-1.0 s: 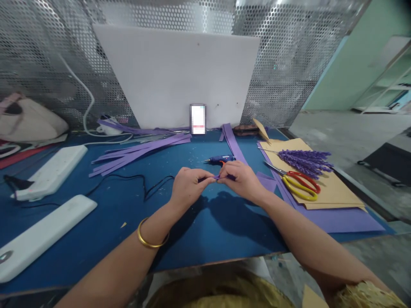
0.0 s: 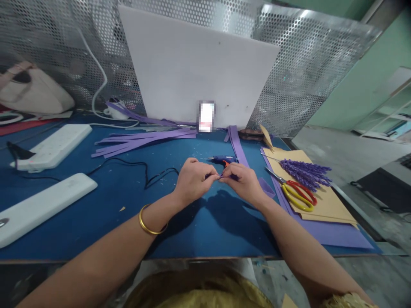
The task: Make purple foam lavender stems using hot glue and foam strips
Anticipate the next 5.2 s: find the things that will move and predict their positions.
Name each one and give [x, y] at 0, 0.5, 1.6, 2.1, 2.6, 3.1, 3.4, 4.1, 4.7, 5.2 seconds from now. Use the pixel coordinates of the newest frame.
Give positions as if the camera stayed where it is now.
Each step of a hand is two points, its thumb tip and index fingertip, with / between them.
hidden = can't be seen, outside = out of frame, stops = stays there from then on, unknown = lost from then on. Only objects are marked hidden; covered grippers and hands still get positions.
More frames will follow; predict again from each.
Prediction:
purple foam strip: [220, 178] [224, 171] [224, 162] [222, 169] [222, 169] [221, 173] [220, 173] [221, 174] [223, 168] [223, 163]
left hand: [218, 176]/[217, 181] [217, 170]/[216, 175] [201, 154]/[203, 157] [213, 167]/[214, 170] [215, 169]/[216, 171] [217, 173]/[219, 174] [216, 172]/[217, 174] [218, 173]/[218, 177] [214, 167]/[212, 173] [209, 161]/[204, 164]
right hand: [220, 178]/[225, 181] [227, 170]/[231, 175] [234, 163]/[238, 169] [227, 169]/[231, 174] [227, 169]/[229, 176] [222, 174]/[226, 179] [223, 174]/[226, 177] [223, 174]/[226, 180] [230, 168]/[233, 173] [235, 164]/[238, 169]

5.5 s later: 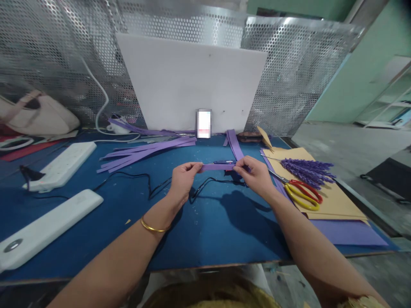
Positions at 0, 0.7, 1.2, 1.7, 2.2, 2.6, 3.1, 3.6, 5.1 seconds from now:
purple foam strip: [222, 168] [222, 165] [222, 165] [226, 185] [209, 230] [206, 231] [206, 235] stops
scissors with red and yellow handles: [298, 191] [298, 191] [298, 191] [298, 191] [298, 191] [294, 195] [294, 189] [225, 187] [224, 186]
right hand: [235, 166]/[238, 172] [237, 166]/[240, 171] [236, 166]/[239, 170] [218, 180]/[224, 185] [287, 181]/[286, 180] [293, 187]/[294, 183] [295, 186]/[298, 173] [228, 184]/[227, 167] [212, 190]/[218, 178]

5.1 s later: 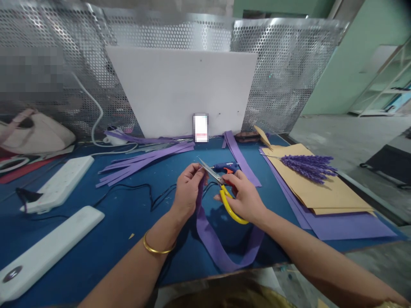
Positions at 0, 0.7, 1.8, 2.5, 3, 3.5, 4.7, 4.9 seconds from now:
purple foam strip: [213, 246] [210, 238] [210, 238] [218, 260] [216, 253] [226, 173] [230, 197] [234, 197]
scissors with red and yellow handles: [227, 192] [235, 186] [240, 186] [276, 175] [283, 178] stops
left hand: [208, 168]/[205, 174] [210, 169]/[207, 173] [212, 171]/[208, 176] [207, 168]/[204, 172] [187, 157]/[186, 162] [199, 165]/[196, 169] [217, 179]/[219, 182] [217, 179]/[218, 182]
right hand: [214, 195]/[219, 183] [224, 194]/[226, 179] [226, 195]/[226, 179] [269, 173]/[276, 170] unknown

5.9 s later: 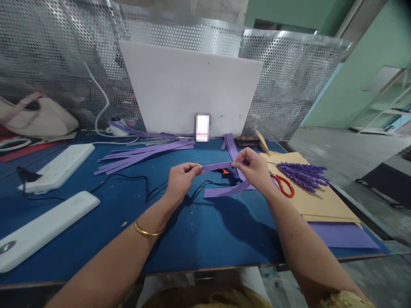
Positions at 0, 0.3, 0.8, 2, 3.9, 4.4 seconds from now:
purple foam strip: [241, 178] [241, 177] [240, 180] [228, 197] hidden [199, 222]
blue hot glue gun: [229, 171] [229, 171] [229, 171] [229, 171] [221, 166] [232, 155]
left hand: [204, 166]/[202, 170] [199, 159]/[197, 167] [196, 158]/[199, 163] [213, 176]/[214, 180] unknown
right hand: [232, 163]/[238, 162] [232, 163]/[238, 162] [229, 165]/[235, 164] [221, 176]/[221, 174] [217, 176]/[222, 180] [230, 162]/[233, 165]

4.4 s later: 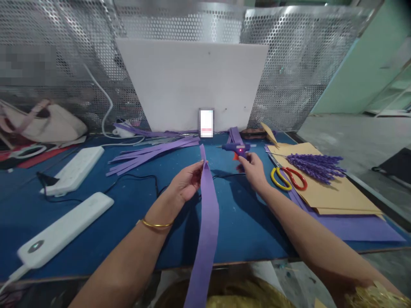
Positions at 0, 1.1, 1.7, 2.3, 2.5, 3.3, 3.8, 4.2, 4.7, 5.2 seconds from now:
purple foam strip: [209, 218] [213, 213] [213, 212] [216, 211] stops
blue hot glue gun: [238, 150] [230, 170] [225, 172] stops
left hand: [207, 161]/[206, 163] [201, 157]/[201, 159] [200, 157]/[201, 159] [200, 156]/[201, 159] [201, 157]/[201, 159] [200, 156]/[200, 159] [200, 155]/[198, 158] [199, 154]/[197, 158] [198, 154]/[196, 157] [194, 155]/[195, 156]
right hand: [237, 157]/[240, 159] [221, 179]/[224, 179] [219, 181]/[231, 185] stops

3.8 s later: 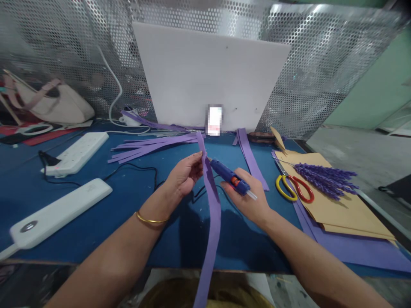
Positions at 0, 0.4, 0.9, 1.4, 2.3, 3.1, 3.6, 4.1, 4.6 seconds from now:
purple foam strip: [215, 212] [217, 213] [218, 211] [216, 210] [212, 205] [210, 202] [208, 201] [194, 199] [210, 197]
blue hot glue gun: [230, 175] [230, 177] [229, 177] [229, 177] [229, 178] [228, 180] [228, 181] [235, 168] [232, 168]
left hand: [205, 153]/[204, 156] [205, 152]/[203, 155] [203, 151]/[201, 154] [200, 152]/[201, 153] [197, 149]/[197, 151] [195, 148]/[195, 149] [195, 146]/[194, 148] [195, 146]/[197, 149] [199, 147]/[197, 150]
right hand: [222, 183]/[236, 189] [222, 183]/[236, 189] [221, 184]/[234, 190] [222, 183]/[235, 190] [222, 185]/[237, 191] [221, 186]/[236, 193] [221, 187]/[234, 194] [227, 171]/[231, 181] [234, 167]/[232, 168]

